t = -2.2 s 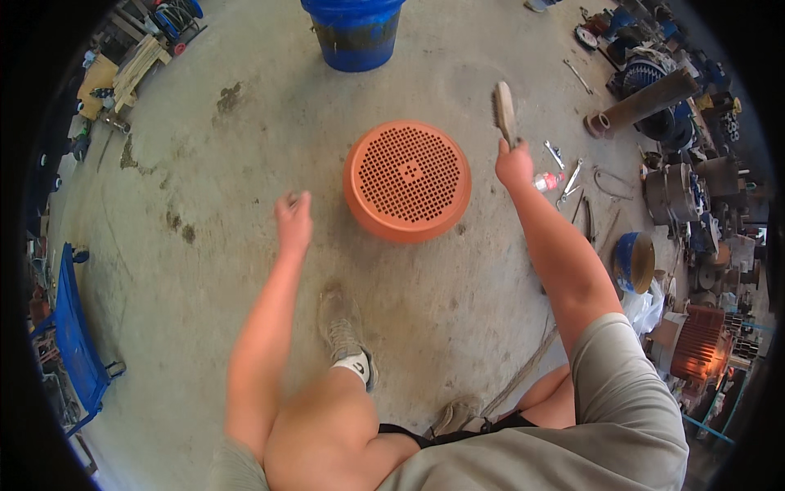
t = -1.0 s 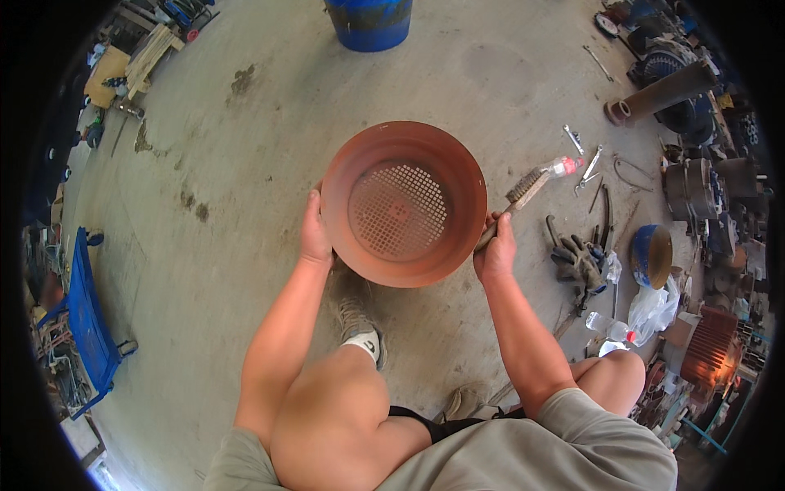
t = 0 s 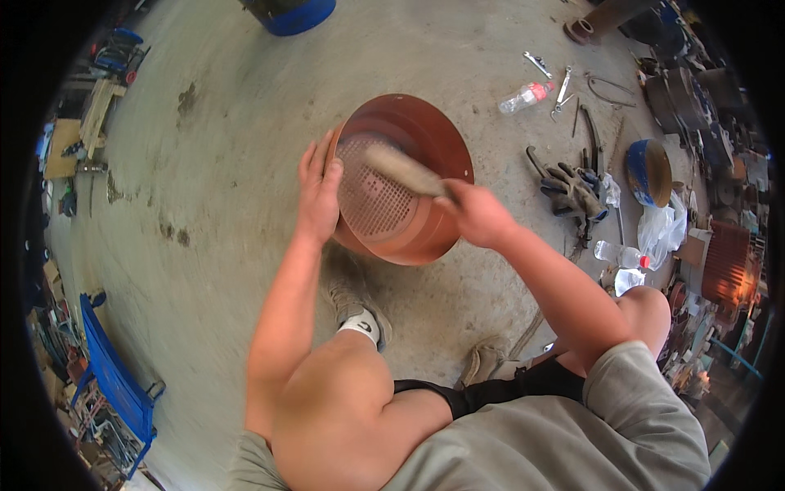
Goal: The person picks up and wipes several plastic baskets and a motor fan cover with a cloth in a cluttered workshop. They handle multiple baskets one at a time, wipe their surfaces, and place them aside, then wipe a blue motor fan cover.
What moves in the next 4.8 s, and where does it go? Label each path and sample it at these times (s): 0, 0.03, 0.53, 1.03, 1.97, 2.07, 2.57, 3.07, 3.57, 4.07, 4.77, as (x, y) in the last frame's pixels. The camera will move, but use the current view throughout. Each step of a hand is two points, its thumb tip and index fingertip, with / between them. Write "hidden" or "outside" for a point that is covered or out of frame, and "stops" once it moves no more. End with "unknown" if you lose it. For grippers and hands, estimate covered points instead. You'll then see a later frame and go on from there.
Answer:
orange perforated fan cover: (400, 179) (401, 179) (409, 174) (431, 185) (434, 173) (424, 168) (491, 182) (586, 263) (442, 189) (443, 192) (432, 196)
wooden wire brush: (408, 173) (394, 180) (409, 156) (435, 191) (545, 378) (550, 386) (573, 372) (573, 372) (573, 372) hidden hidden
dirty grey cloth: hidden hidden hidden hidden (626, 364) (626, 364) (626, 364) (624, 363) (637, 403) (563, 187) (412, 154)
left hand: (336, 163)/(329, 137) (337, 161)/(330, 136) (344, 156)/(337, 133) (373, 175)/(360, 139) (406, 145)/(405, 102) (401, 136)/(394, 95) (480, 256)/(469, 238) (557, 357)/(541, 344) (436, 196)/(431, 155) (419, 174)/(391, 129) (389, 188)/(373, 144)
right hand: (444, 197)/(448, 182) (431, 198)/(434, 183) (423, 172)/(429, 177) (460, 206)/(464, 204) (522, 385)/(512, 383) (526, 389)/(519, 390) (603, 361)/(610, 373) (619, 356)/(617, 362) (662, 395)/(659, 387) (564, 182)/(548, 163) (416, 166)/(412, 159)

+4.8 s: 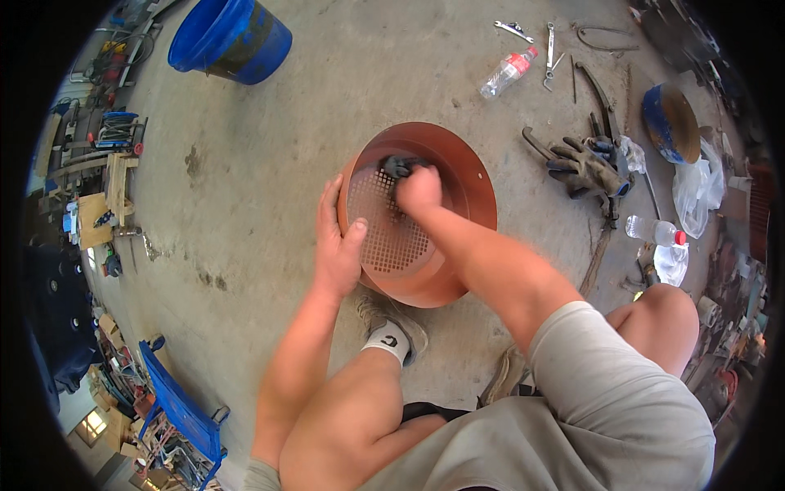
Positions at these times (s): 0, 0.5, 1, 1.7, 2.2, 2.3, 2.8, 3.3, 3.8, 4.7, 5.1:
orange perforated fan cover: (415, 215) (416, 219) (426, 216) (437, 222) stops
dirty grey cloth: (400, 168) (366, 196) (383, 181) (429, 163) (434, 200) (439, 163) (432, 226) (406, 257) (419, 254) (441, 193) (429, 231)
left hand: (360, 222)/(340, 181) (363, 227)/(344, 179) (372, 221)/(354, 169) (410, 228)/(388, 170) (419, 231)/(402, 170) (418, 234)/(402, 172) (402, 230)/(381, 169) (401, 230)/(378, 171) (395, 238)/(371, 179) (418, 231)/(399, 172) (418, 236)/(401, 176)
right hand: (410, 178)/(406, 170) (378, 215)/(360, 209) (359, 213)/(347, 202) (438, 182)/(439, 178) (438, 187)/(444, 193) (433, 174)/(439, 164) (433, 214)/(434, 218) (420, 246)/(401, 234) (435, 254)/(429, 252) (447, 211)/(449, 202) (445, 221)/(445, 213)

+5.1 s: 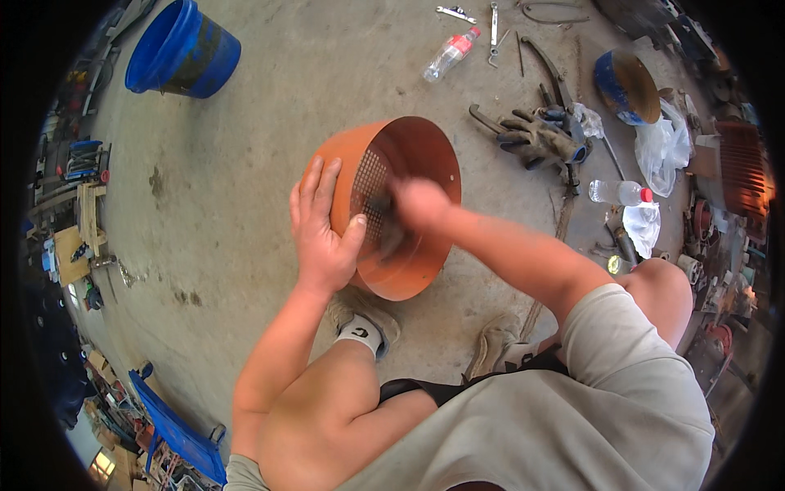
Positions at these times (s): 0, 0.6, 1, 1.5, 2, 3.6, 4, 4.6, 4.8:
orange perforated fan cover: (384, 206) (385, 210) (377, 211) (374, 211) (370, 208) (405, 185) (416, 199) stops
dirty grey cloth: (385, 218) (389, 204) (324, 263) (335, 270) (322, 257) (352, 227) (361, 157) (359, 169) (373, 241)
left hand: (365, 221)/(341, 163) (345, 227)/(319, 171) (318, 231)/(298, 184) (317, 230)/(297, 183) (302, 229)/(285, 187) (315, 201)/(339, 189) (346, 223)/(340, 199) (352, 224)/(346, 188) (353, 227)/(345, 195)
right hand: (401, 207)/(400, 199) (402, 217)/(400, 211) (328, 259)/(317, 254) (327, 258)/(328, 256) (320, 236)/(322, 235) (362, 246)/(357, 241) (370, 159)/(363, 160) (368, 167)/(366, 169) (379, 255)/(375, 250)

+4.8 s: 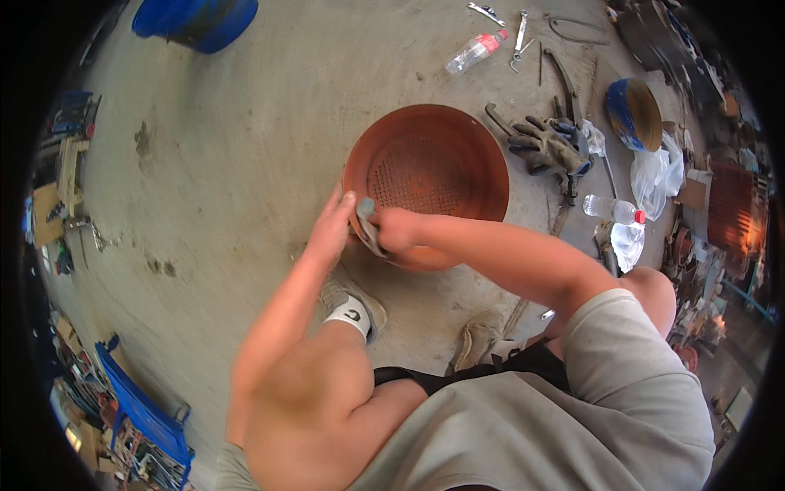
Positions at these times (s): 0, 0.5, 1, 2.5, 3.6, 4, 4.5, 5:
orange perforated fan cover: (426, 187) (427, 189) (430, 191) (410, 207) (409, 207) (381, 173) (396, 195) (405, 209)
dirty grey cloth: (369, 225) (372, 232) (395, 244) (462, 148) (427, 197) (625, 160) (481, 147) (485, 176)
left hand: (356, 208)/(348, 173) (355, 209)/(348, 177) (356, 201)/(349, 170) (342, 188)/(341, 153) (394, 287)/(395, 282) (322, 132)/(329, 153) (302, 187)/(328, 179) (314, 210)/(321, 201)
right hand: (375, 239)/(370, 233) (380, 240)/(366, 236) (404, 252)/(397, 246) (445, 176)/(431, 155) (451, 200)/(445, 185) (645, 159)/(637, 140) (480, 162)/(474, 149) (486, 182)/(494, 173)

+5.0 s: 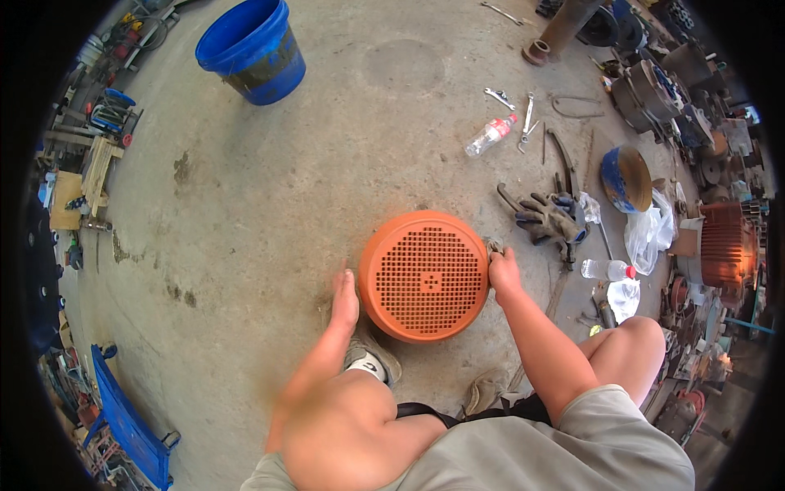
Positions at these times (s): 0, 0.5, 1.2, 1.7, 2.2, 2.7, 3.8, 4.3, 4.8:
orange perforated fan cover: (424, 275) (424, 265) (423, 271) (402, 277) (341, 252) (319, 287) (168, 450) (247, 445) outside
dirty grey cloth: (494, 247) (506, 231) (491, 234) (509, 280) (420, 152) (368, 130) (257, 382) (190, 402) (268, 366)
left hand: (344, 269)/(348, 262) (361, 275)/(356, 261) (353, 256)/(356, 250) (270, 264)/(302, 281) (245, 260)/(265, 291) (192, 291)/(229, 324) (184, 470)/(182, 432) (198, 418)/(217, 427) (317, 451)/(313, 455)
right hand: (496, 252)/(502, 245) (504, 245)/(506, 236) (494, 242)/(495, 235) (491, 218)/(467, 211) (420, 189)/(417, 167) (366, 132)/(352, 136) (244, 363)/(231, 361) (191, 382)/(176, 382) (268, 329)/(240, 341)

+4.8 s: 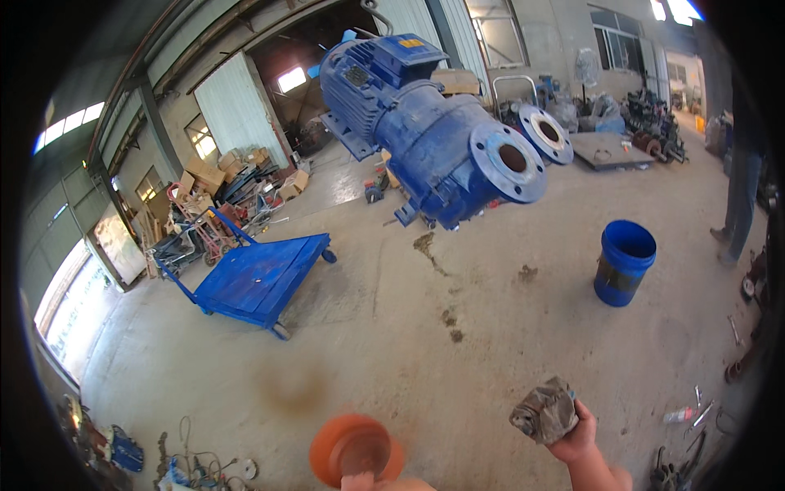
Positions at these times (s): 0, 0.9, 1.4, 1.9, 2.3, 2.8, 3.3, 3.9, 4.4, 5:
dirty grey cloth: (545, 411) (367, 299) (397, 263) (433, 62) (444, 73) (419, 70) (430, 82) (356, 84) (344, 86) (363, 60)
blue motor pump with fan: (423, 126) (423, 126) (423, 126) (423, 126) (412, 135) (407, 128) (405, 133) (403, 125) (396, 117) (387, 125)
left hand: (382, 481)/(370, 479) (328, 282)/(403, 286) (153, 151)/(212, 172) (246, 121)/(252, 131) (317, 75)/(327, 74) (345, 79)/(362, 81) (335, 79)/(352, 85) (334, 82)/(348, 87) (329, 76)/(344, 79) (304, 84)/(326, 83)
right hand: (577, 397)/(551, 388) (334, 340)/(344, 291) (410, 240)/(400, 244) (430, 66)/(437, 65) (439, 77)/(449, 72) (406, 78)/(419, 70) (422, 90)/(428, 82) (366, 53)/(386, 67) (332, 97)/(333, 88) (343, 74)/(352, 65)

